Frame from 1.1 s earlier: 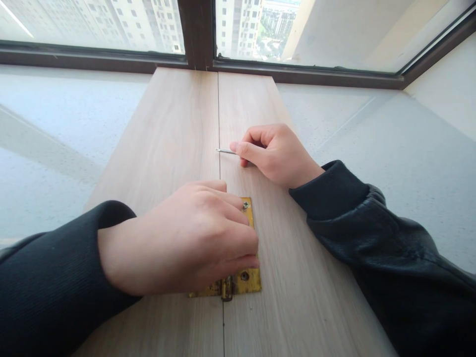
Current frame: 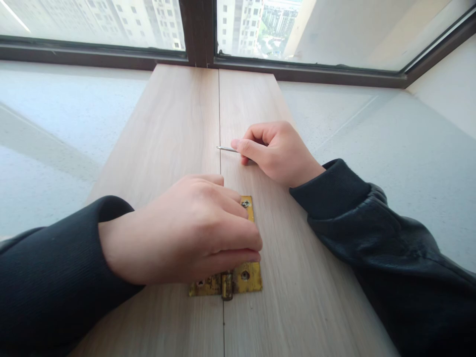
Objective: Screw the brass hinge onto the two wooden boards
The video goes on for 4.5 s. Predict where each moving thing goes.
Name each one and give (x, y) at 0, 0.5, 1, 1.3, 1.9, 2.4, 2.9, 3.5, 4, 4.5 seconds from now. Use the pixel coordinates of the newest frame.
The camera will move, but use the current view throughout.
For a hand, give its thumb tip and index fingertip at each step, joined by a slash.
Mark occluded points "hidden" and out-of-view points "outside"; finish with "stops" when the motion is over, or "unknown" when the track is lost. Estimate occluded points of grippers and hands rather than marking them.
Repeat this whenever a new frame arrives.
left hand: (258, 247)/(246, 255) (255, 242)/(244, 250) (261, 241)/(245, 251) (261, 237)/(240, 244) (257, 231)/(225, 240) (255, 243)/(249, 246) (257, 247)/(245, 260) (239, 256)/(244, 276) (257, 247)/(242, 258) (260, 246)/(229, 254)

